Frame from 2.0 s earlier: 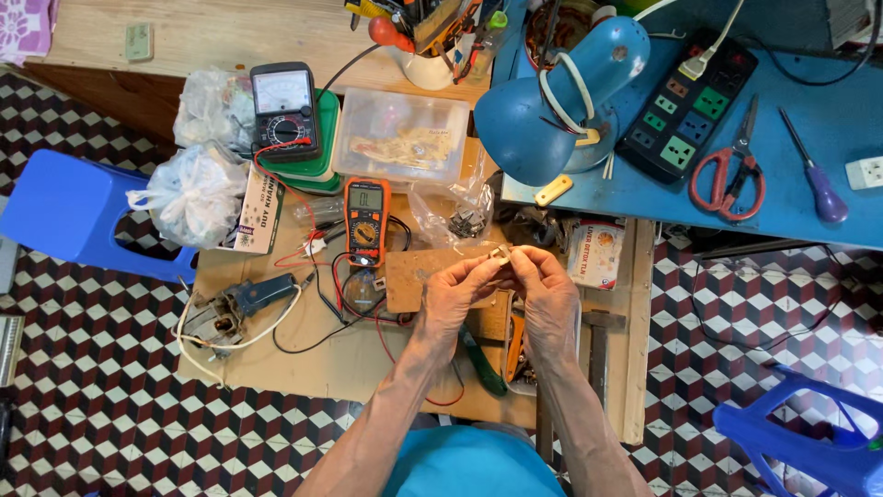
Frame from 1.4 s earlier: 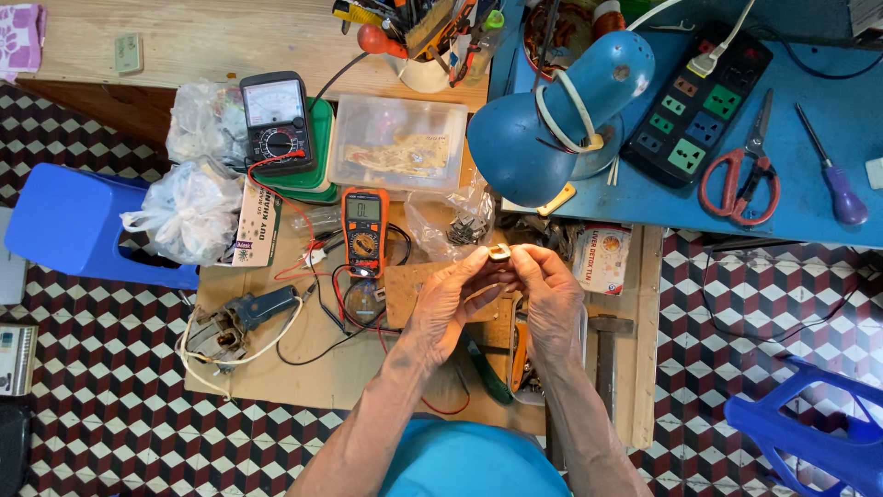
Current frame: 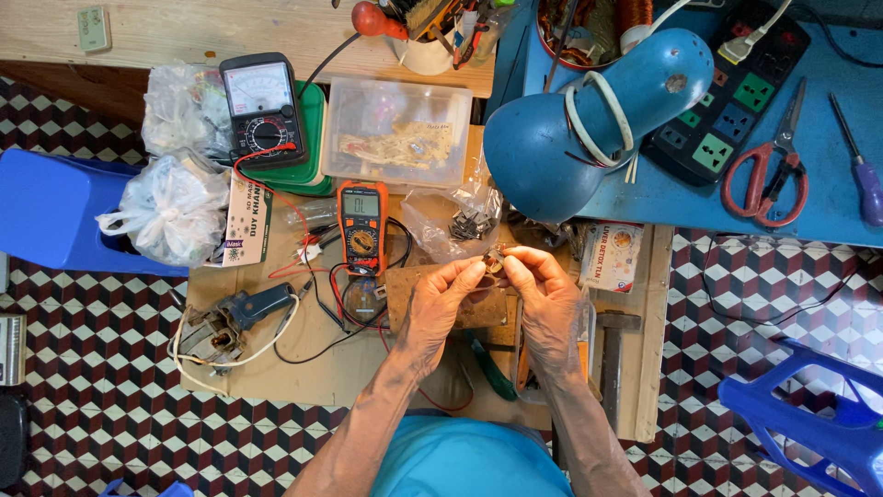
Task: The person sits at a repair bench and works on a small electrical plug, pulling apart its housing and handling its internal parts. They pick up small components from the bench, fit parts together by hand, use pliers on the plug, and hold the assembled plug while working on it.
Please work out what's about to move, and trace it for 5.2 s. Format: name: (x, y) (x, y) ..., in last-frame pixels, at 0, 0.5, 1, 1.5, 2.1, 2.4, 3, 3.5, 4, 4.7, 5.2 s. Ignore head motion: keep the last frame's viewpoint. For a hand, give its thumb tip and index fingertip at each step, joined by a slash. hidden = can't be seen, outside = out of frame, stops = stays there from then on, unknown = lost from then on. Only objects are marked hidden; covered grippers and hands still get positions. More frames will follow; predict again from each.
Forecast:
small tape-wrapped coil component: (494, 262) (469, 275) (442, 286) (422, 292) (407, 312) (390, 311) (368, 302) (366, 293) (358, 292) (371, 302) (388, 299)
left hand: (475, 268)/(493, 264) (460, 280)/(465, 269) (434, 304)/(432, 283) (408, 297)/(422, 282) (399, 326)/(409, 313) (384, 325)/(397, 303) (358, 312)/(376, 303) (356, 306)/(371, 288) (340, 297)/(364, 276) (353, 304)/(375, 287) (380, 307)/(388, 288)
right hand: (512, 263)/(507, 252) (485, 278)/(479, 266) (459, 292)/(454, 277) (442, 299)/(439, 283) (415, 323)/(418, 310) (394, 314)/(398, 305) (385, 308)/(383, 299) (369, 306)/(370, 294) (369, 311)/(370, 294) (381, 306)/(380, 295) (397, 301)/(391, 296)

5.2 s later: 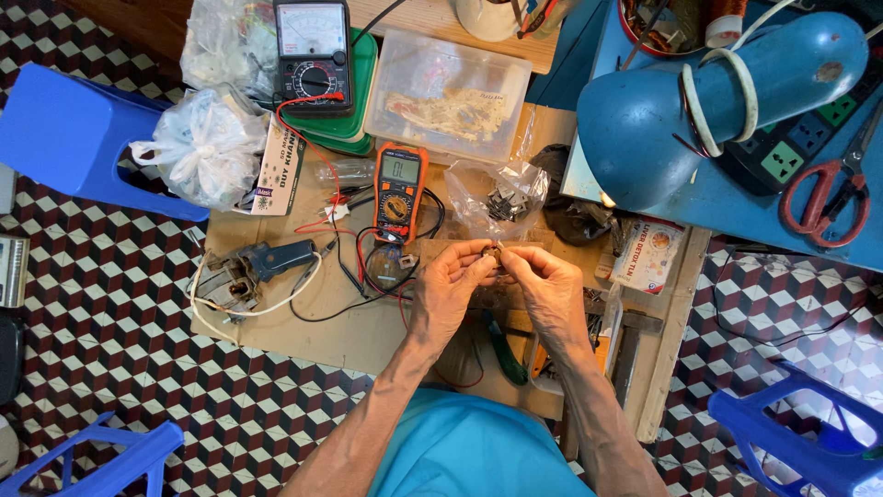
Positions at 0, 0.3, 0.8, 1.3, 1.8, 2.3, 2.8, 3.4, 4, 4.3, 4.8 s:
small tape-wrapped coil component: (493, 254) (494, 255) (496, 240) (511, 232) (512, 236) (508, 242) (507, 236) (559, 213) (627, 171) (627, 170) (620, 172)
left hand: (485, 261)/(489, 244) (482, 258)/(492, 242) (482, 244)/(492, 230) (504, 237)/(505, 215) (502, 248)/(505, 226) (498, 248)/(505, 229) (488, 241)/(503, 229) (544, 217)/(555, 202) (615, 164)/(621, 159) (618, 167)/(618, 160) (609, 170)/(616, 172)
right hand: (508, 257)/(496, 252) (511, 254)/(502, 248) (507, 245)/(503, 234) (522, 235)/(515, 225) (521, 243)/(517, 235) (522, 241)/(516, 233) (529, 241)/(516, 231) (576, 222)/(572, 206) (641, 180)/(634, 166) stops

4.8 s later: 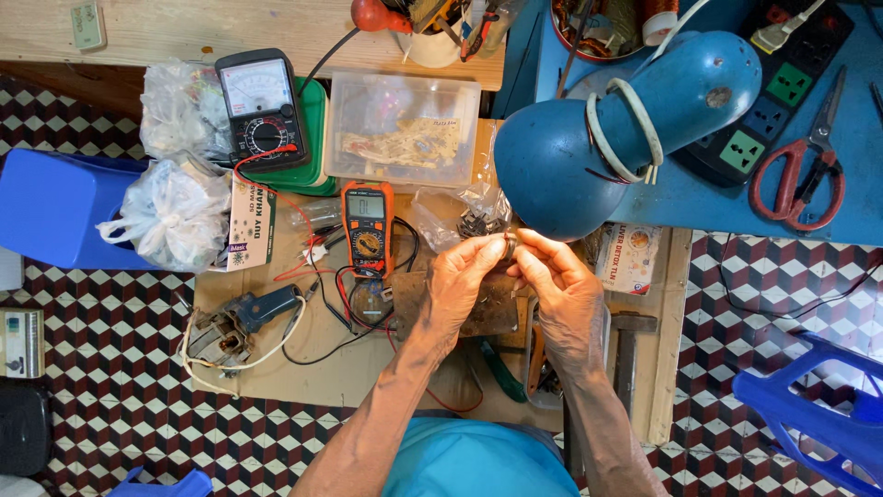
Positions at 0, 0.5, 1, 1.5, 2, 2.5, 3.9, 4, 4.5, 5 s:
small tape-wrapped coil component: (509, 244) (502, 256) (480, 294) (388, 347) (415, 386) (467, 395) (518, 372) (518, 371) (516, 371) (511, 378)
left hand: (496, 245)/(511, 239) (489, 256)/(504, 252) (459, 288)/(487, 280) (370, 349)/(395, 340) (404, 390)/(416, 369) (477, 390)/(461, 347) (512, 394)/(514, 364) (516, 393)/(514, 359) (510, 387)/(511, 365) (503, 383)/(506, 358)
right hand: (523, 256)/(521, 232) (506, 272)/(514, 259) (516, 309)/(509, 301) (446, 429)/(442, 410) (446, 392)/(494, 344) (532, 361)/(539, 331) (530, 383)/(529, 365) (534, 380)/(531, 367) (536, 380)/(536, 368) (524, 387)/(525, 374)

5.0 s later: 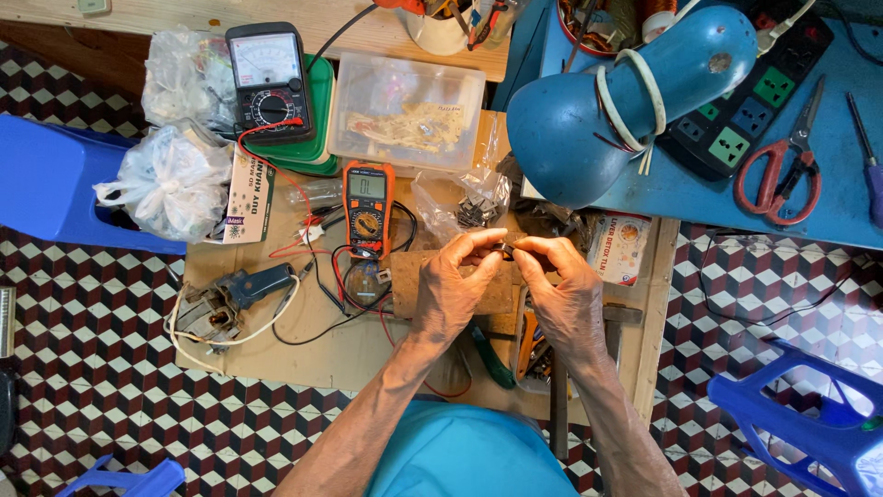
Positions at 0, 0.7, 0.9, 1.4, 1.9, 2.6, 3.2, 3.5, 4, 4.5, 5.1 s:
small tape-wrapped coil component: (505, 251) (498, 254) (502, 255) (501, 250) (478, 242) (453, 230) (462, 232) (459, 240) (458, 238) (443, 238) (469, 254)
left hand: (497, 258)/(501, 233) (493, 255)/(499, 232) (496, 253)/(500, 235) (491, 253)/(493, 237) (469, 247)/(471, 229) (446, 234)/(444, 217) (453, 245)/(451, 228) (451, 246)/(450, 231) (445, 245)/(456, 229) (435, 242)/(440, 226) (455, 261)/(467, 241)
right hand: (518, 257)/(519, 247) (509, 257)/(515, 249) (509, 257)/(517, 247) (511, 262)/(520, 253) (516, 246)/(496, 254) (503, 241)/(487, 245) (478, 240)/(470, 240) (475, 249)/(472, 249) (486, 266)/(484, 263) (498, 243)/(472, 240) (490, 259)/(479, 260)

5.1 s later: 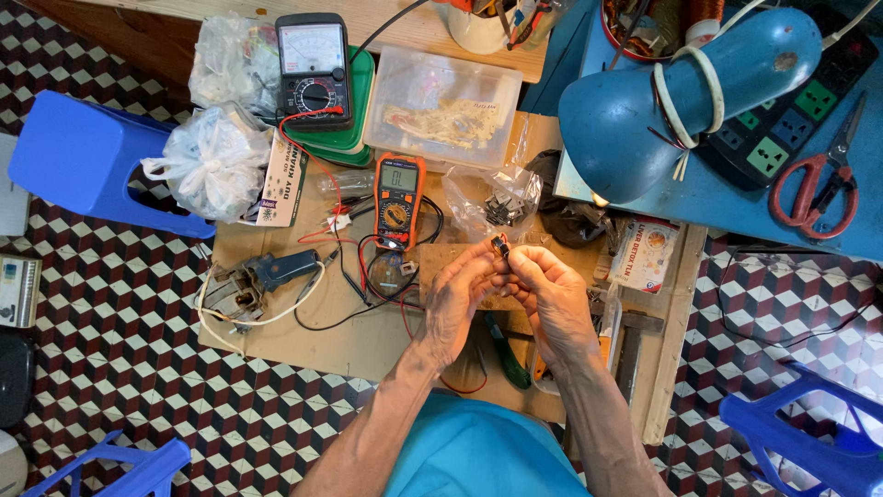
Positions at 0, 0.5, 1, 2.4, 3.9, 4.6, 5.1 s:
small tape-wrapped coil component: (499, 250) (503, 272) (504, 275) (514, 253) (541, 281) (555, 283) (552, 308)
thin shiny strip of tape: hidden hidden (527, 281) (534, 280) hidden (574, 286) (585, 293)
left hand: (485, 256)/(497, 237) (500, 284)/(519, 239) (498, 283)/(502, 271) (503, 256)/(516, 241) (540, 273)/(548, 257) (541, 282)/(554, 265) (554, 316)/(549, 290)
right hand: (520, 256)/(509, 256) (527, 277)/(516, 282) (550, 283)/(540, 290) (576, 310)/(564, 308) (554, 292)/(550, 288) (591, 293)/(594, 291) (609, 285)/(613, 284)

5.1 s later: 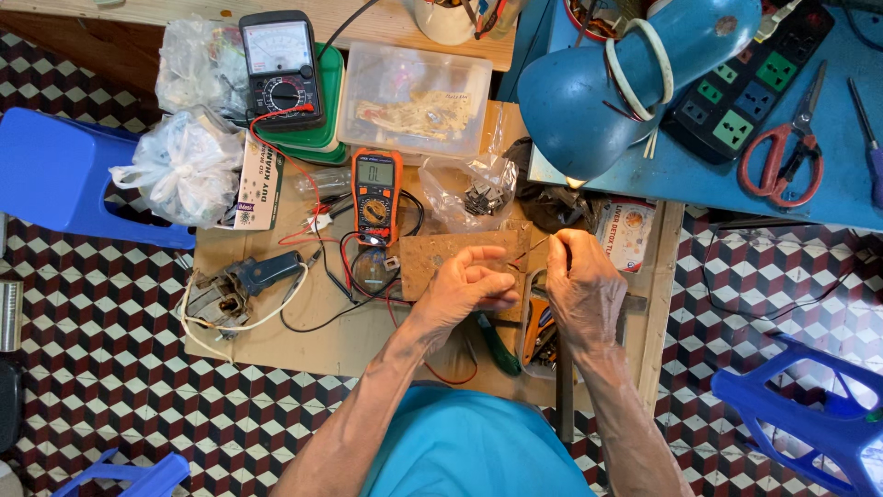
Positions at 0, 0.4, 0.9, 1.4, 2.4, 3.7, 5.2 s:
small tape-wrapped coil component: (502, 271) (508, 285) (492, 284) (490, 283) (494, 286) (449, 276) (488, 280)
thin shiny strip of tape: (530, 250) (539, 259) (538, 251) (543, 249) (556, 254) (544, 259) (566, 262)
left hand: (503, 277)/(501, 254) (501, 287)/(515, 276) (486, 278)/(504, 266) (496, 283)/(503, 266) (486, 289)/(501, 275) (452, 285)/(455, 270) (487, 265)/(486, 278)
right hand: (552, 239)/(556, 239) (558, 247)/(563, 245) (572, 241)/(574, 244) (593, 231)/(593, 236) (616, 229)/(614, 234) (605, 254)/(601, 258) (619, 266)/(610, 266)

